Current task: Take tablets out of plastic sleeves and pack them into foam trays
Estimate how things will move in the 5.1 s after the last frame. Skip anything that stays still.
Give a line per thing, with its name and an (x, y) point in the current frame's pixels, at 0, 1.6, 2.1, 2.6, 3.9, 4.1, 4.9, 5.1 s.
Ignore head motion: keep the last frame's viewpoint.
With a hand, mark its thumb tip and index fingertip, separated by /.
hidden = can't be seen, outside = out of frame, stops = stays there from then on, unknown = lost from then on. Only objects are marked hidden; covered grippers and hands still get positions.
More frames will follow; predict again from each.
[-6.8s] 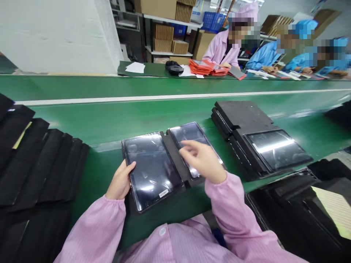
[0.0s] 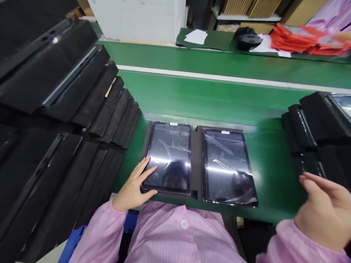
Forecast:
left hand: (153, 188)/(157, 169) (156, 188)/(144, 163) stops
right hand: (299, 183)/(307, 169) (173, 124)/(177, 136) unknown

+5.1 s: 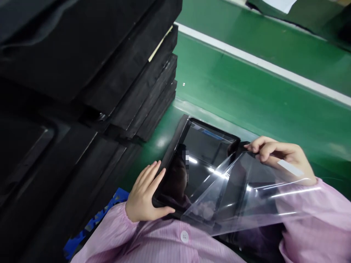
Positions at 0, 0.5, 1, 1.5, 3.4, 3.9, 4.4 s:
left hand: (173, 205)/(166, 168) (167, 203)/(166, 170) (159, 189)/(166, 176) (159, 189)/(165, 176) (224, 222)/(222, 217) (231, 235)/(229, 244) (241, 242)/(240, 240)
right hand: (261, 156)/(263, 163) (244, 154)/(236, 155) (238, 146)/(228, 129) (220, 126)/(219, 121) (302, 173)/(305, 170) (305, 177)/(305, 176) (334, 185)/(304, 179)

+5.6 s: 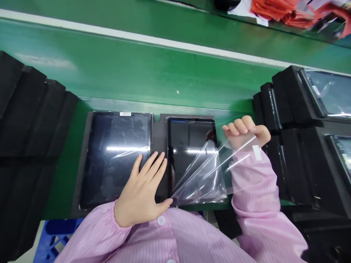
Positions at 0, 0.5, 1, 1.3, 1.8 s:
tablet with clear film: (196, 159) (196, 159) (196, 159) (194, 164) (195, 180)
left hand: (168, 194)/(167, 161) (168, 193)/(168, 161) (167, 183)/(167, 160) (167, 182)/(168, 160) (149, 178)/(139, 152)
right hand: (249, 128)/(252, 132) (240, 127)/(245, 130) (221, 151)/(219, 143) (216, 158)/(215, 151) (224, 171)/(223, 141)

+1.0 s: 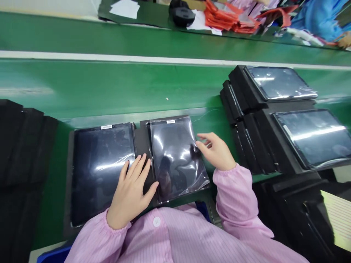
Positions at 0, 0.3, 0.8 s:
tablet with clear film: (177, 157) (176, 158) (171, 169)
left hand: (155, 181)/(151, 160) (155, 180)/(153, 160) (136, 179)/(122, 156)
right hand: (197, 142)/(196, 136) (194, 149)/(194, 144) (192, 155)/(193, 133)

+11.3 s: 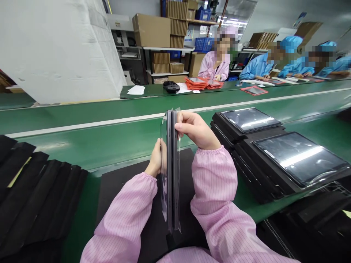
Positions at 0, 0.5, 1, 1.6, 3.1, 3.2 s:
tablet with clear film: (167, 169) (156, 164) (134, 187) (140, 153) hidden (136, 188)
tablet with clear film: (176, 169) (170, 165) (144, 183) (154, 148) hidden (144, 182)
right hand: (173, 126)/(183, 129) (176, 135)/(182, 139) (119, 190)/(155, 177) (139, 127)/(153, 144) outside/(151, 235) outside/(153, 229)

